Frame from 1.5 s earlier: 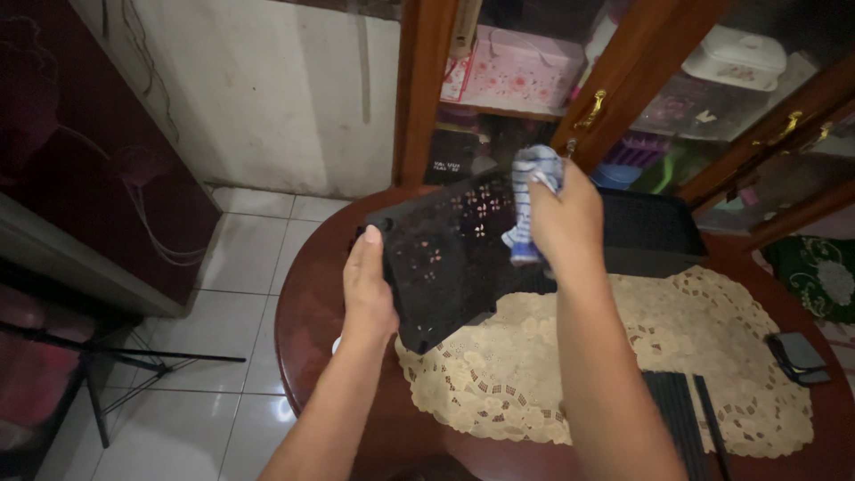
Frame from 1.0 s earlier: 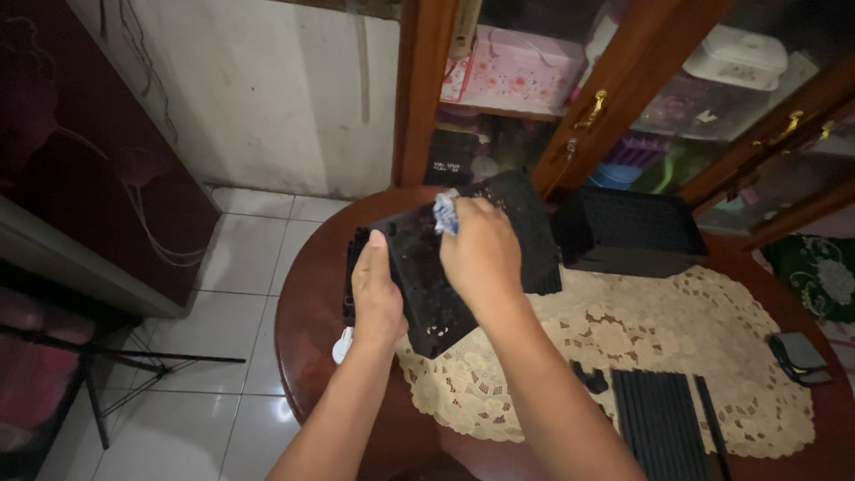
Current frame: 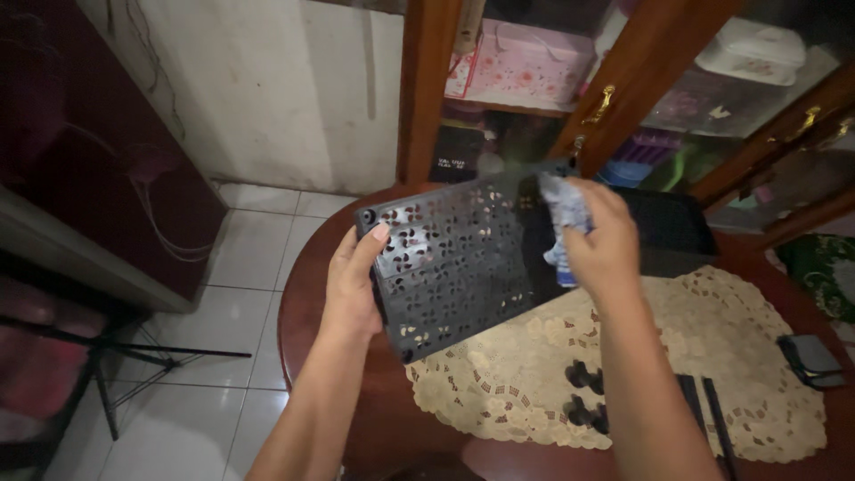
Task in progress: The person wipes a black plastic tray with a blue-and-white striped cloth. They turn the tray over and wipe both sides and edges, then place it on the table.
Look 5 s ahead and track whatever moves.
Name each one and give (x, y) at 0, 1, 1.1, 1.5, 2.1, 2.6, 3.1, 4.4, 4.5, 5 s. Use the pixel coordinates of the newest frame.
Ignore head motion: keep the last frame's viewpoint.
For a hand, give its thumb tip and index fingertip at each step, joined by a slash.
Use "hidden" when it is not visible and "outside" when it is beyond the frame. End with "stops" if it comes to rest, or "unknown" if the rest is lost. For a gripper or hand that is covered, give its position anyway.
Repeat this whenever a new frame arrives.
black perforated plastic tray: (474, 259) (473, 276) (476, 279) (482, 286) (481, 303) (481, 302) (478, 277) (467, 269) (465, 267) (452, 250)
blue-and-white striped cloth: (564, 227) (536, 284) (538, 287) (596, 267) (529, 269) (569, 265) (631, 247) (555, 293) (532, 288) (453, 289)
left hand: (378, 229)/(391, 222) (385, 236)/(404, 230) (386, 236)/(405, 231) (390, 241)/(406, 237) (398, 250)/(413, 246) (399, 251)/(411, 249) (390, 233)/(405, 231) (385, 232)/(399, 230) (387, 232)/(400, 225) (378, 229)/(389, 227)
right hand: (576, 226)/(568, 184) (547, 296)/(523, 255) (549, 300)/(529, 256) (605, 254)/(615, 234) (536, 270)/(521, 231) (575, 255)/(579, 225) (639, 246)/(658, 218) (558, 286)/(564, 267) (537, 293)/(542, 261) (462, 309)/(461, 268)

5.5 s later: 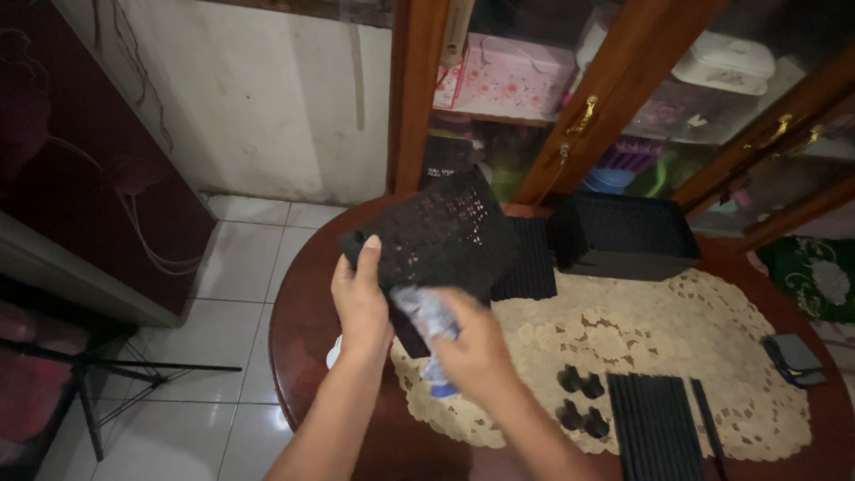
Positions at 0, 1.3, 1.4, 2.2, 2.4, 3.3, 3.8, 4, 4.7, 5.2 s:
black perforated plastic tray: (432, 250) (445, 251) (443, 252) (453, 263) (443, 269) (443, 266) (440, 267) (427, 271) (424, 277) (413, 265)
blue-and-white striped cloth: (430, 331) (408, 317) (415, 327) (398, 271) (390, 301) (473, 391) (503, 336) (475, 364) (438, 452) (488, 456)
left hand: (371, 241)/(381, 239) (375, 243)/(386, 241) (373, 242)/(386, 239) (360, 243)/(395, 251) (352, 246)/(383, 254) (335, 232)/(375, 230) (329, 238)/(372, 231) (319, 249)/(363, 236) (308, 263)/(352, 249) (280, 261)/(330, 240)
right hand: (440, 332)/(426, 289) (415, 332)/(400, 294) (419, 335)/(405, 304) (412, 287)/(406, 252) (403, 314)/(386, 278) (473, 365)/(466, 332) (497, 330)/(499, 297) (475, 357)/(472, 317) (438, 426)/(419, 382) (488, 386)/(481, 368)

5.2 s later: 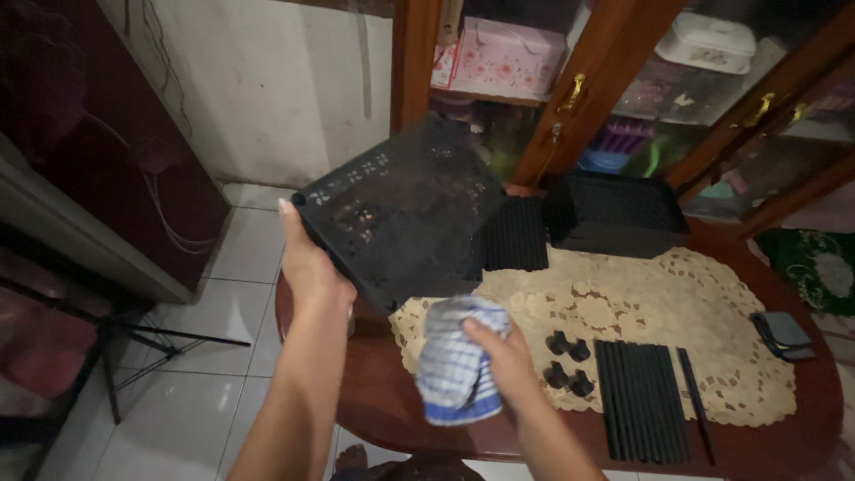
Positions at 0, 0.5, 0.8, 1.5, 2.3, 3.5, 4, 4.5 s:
black perforated plastic tray: (399, 212) (385, 232) (372, 251) (338, 247) (383, 285) (447, 304) (419, 256) (417, 241)
blue-and-white striped cloth: (458, 361) (466, 360) (428, 377) (422, 387) (432, 389) stops
left hand: (279, 203)/(324, 190) (303, 222)/(322, 209) (293, 243)/(301, 235) (256, 253)/(258, 241) (311, 293)/(312, 266) (361, 350)/(391, 326) (332, 256)/(333, 251) (346, 242)/(345, 240)
right hand: (470, 325)/(465, 313) (487, 335)/(467, 329) (439, 355)/(437, 346) (435, 375)/(449, 356) (492, 299)/(461, 319) (551, 313)/(530, 310) (514, 291)/(502, 280) (499, 263)/(504, 266)

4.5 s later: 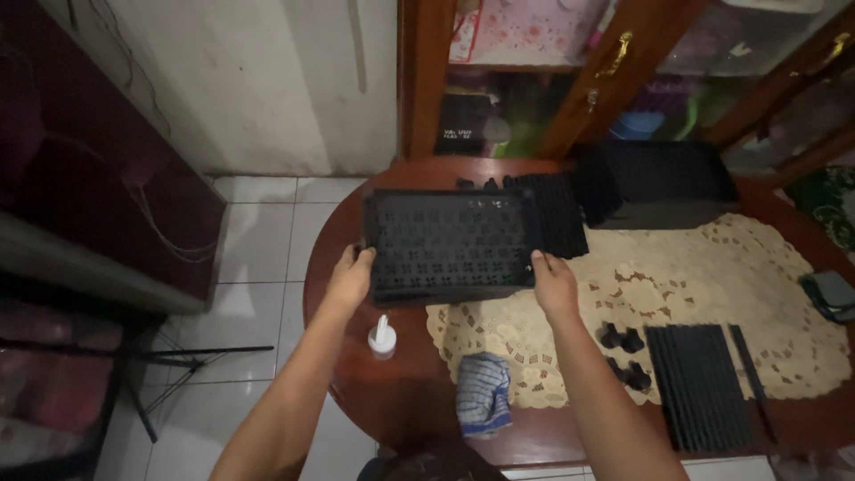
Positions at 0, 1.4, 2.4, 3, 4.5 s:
blue-and-white striped cloth: (482, 394) (482, 394) (473, 393) (475, 387) (493, 377)
left hand: (370, 248)/(367, 243) (369, 258)/(361, 259) (391, 364)/(396, 353) (477, 379)/(454, 349) (450, 345)/(455, 333)
right hand: (538, 253)/(540, 254) (519, 255)/(523, 256) (481, 379)/(503, 376) (478, 372)/(483, 359) (528, 328)/(510, 332)

